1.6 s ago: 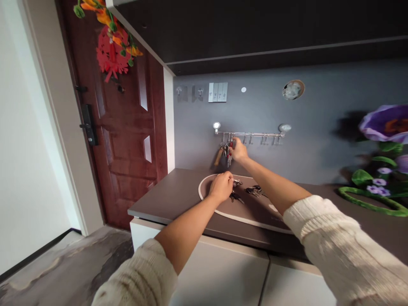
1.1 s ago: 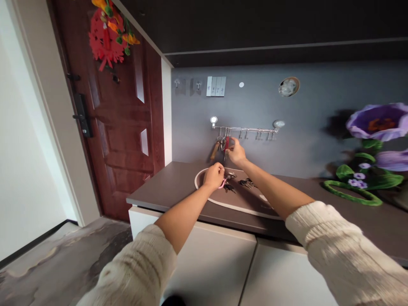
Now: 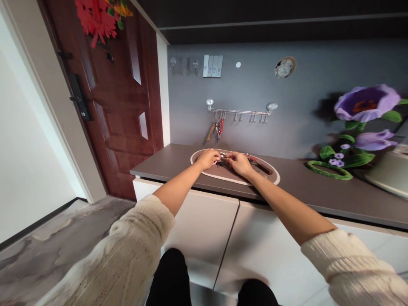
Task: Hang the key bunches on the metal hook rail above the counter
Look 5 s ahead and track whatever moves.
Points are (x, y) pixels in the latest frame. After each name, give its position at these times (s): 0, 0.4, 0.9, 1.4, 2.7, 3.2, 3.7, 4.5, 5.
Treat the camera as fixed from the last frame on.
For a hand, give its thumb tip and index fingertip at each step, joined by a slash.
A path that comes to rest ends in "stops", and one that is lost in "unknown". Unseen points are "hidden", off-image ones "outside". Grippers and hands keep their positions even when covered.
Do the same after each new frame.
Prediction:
small key bunch with black heads: (223, 162) (222, 162) (221, 162) (222, 160) (236, 126) (228, 123) (226, 125) stops
key bunch with pink loop strap: (217, 162) (217, 162) (217, 162) (217, 162) (217, 162) (217, 162) (217, 162) (226, 153) (226, 157)
left hand: (219, 158)/(220, 161) (219, 157)/(219, 160) (221, 153)/(220, 156) (222, 153)/(222, 156) (224, 153)/(221, 158) (223, 152)/(221, 158) (221, 150)/(219, 156) (222, 156)/(220, 155) (218, 158)/(219, 158)
right hand: (227, 159)/(224, 158) (226, 158)/(224, 159) (224, 158)/(222, 158) (224, 155)/(226, 158) (239, 123)/(237, 125) (231, 119)/(229, 121) (230, 122)/(227, 123) (232, 150)/(230, 152) (228, 157)/(226, 157)

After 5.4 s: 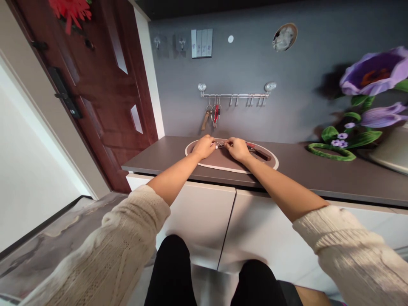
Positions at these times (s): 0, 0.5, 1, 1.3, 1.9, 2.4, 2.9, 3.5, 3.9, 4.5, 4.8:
key bunch with pink loop strap: (219, 144) (218, 143) (220, 145) (221, 144) (222, 144) (221, 145) (220, 144) (222, 142) (225, 134) (226, 118) (226, 115)
left hand: (214, 144)/(215, 145) (216, 141)/(217, 140) (217, 140)/(219, 139) (218, 140)/(220, 138) (217, 139)/(220, 138) (219, 139)/(219, 142) stops
right hand: (225, 144)/(223, 145) (221, 145)/(221, 144) (219, 146)/(219, 145) (221, 143)/(220, 143) (229, 136)/(225, 138) (223, 138)/(221, 140) (222, 139)/(223, 142) (229, 131)/(229, 135) (232, 121)/(233, 125) (234, 106)/(234, 110) (235, 104)/(233, 107)

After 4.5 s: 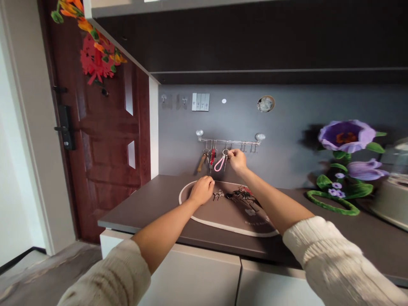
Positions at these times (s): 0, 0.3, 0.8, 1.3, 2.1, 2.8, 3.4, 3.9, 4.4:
silver key bunch: (219, 195) (219, 195) (219, 195) (219, 195) (221, 195) (220, 194) (219, 194) (224, 195) (234, 190)
left hand: (213, 182)/(214, 186) (213, 182)/(214, 187) (213, 181)/(213, 186) (214, 185)/(215, 188) (218, 192)/(218, 192) (216, 186)/(216, 189) (217, 184)/(219, 187) (222, 185)/(223, 189) (231, 179)/(232, 184)
right hand: (228, 151)/(228, 154) (228, 148)/(227, 151) (229, 152)/(228, 154) (233, 163)/(231, 161) (226, 193)/(221, 192) (228, 192)/(223, 189) (223, 191)/(221, 191) (228, 187)/(226, 189) (238, 183)/(236, 185)

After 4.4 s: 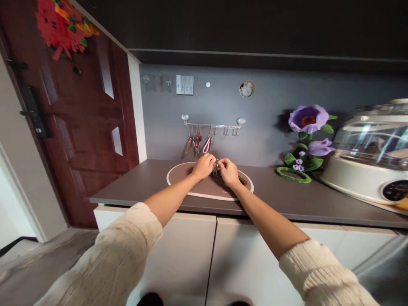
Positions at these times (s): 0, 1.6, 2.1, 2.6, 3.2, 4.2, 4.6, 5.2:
silver key bunch: (216, 167) (217, 139) (216, 140) stops
left hand: (214, 158)/(215, 162) (208, 160)/(210, 164) (208, 161)/(211, 165) (209, 161)/(211, 165) (212, 166)/(213, 169) (213, 174)/(214, 174) (212, 170)/(213, 172) (213, 167)/(213, 171)
right hand: (220, 161)/(218, 164) (220, 135)/(218, 137) (219, 138)/(217, 140) (222, 138)/(219, 139) (227, 154)/(224, 155) (222, 171)/(220, 171) (222, 170)/(220, 171) (215, 171)/(216, 171)

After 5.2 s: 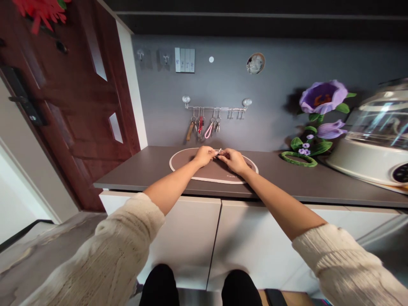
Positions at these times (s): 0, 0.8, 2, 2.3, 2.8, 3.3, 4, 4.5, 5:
small key bunch with black fob: (217, 156) (218, 155) (219, 156) (218, 156) (222, 154) (230, 134) (228, 122) stops
right hand: (219, 156)/(220, 156) (222, 155)/(221, 155) (223, 152)/(221, 154) (222, 152)/(222, 153) (225, 148)/(225, 152) (233, 130)/(232, 132) (233, 118)/(231, 119) (232, 119)/(231, 119) (232, 122)/(231, 122)

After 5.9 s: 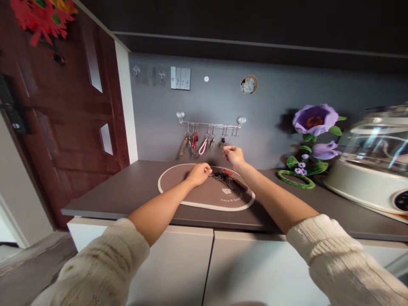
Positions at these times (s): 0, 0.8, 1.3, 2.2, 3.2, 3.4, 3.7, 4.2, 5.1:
dark key bunch on large ring: (220, 177) (220, 177) (219, 176) (218, 173) (223, 172) (226, 170) (228, 154) (227, 142) (226, 143)
left hand: (211, 171)/(211, 173) (214, 177)/(216, 179) (214, 170)/(216, 174) (217, 167)/(220, 170) (218, 164)/(217, 167) (217, 164)/(216, 168) stops
right hand: (225, 149)/(223, 150) (229, 174)/(227, 176) (227, 172)/(225, 174) (224, 172)/(222, 173) (229, 166)/(228, 170) (231, 161)/(230, 165) (233, 150)/(232, 154) (232, 138)/(231, 141) (230, 138)/(228, 141)

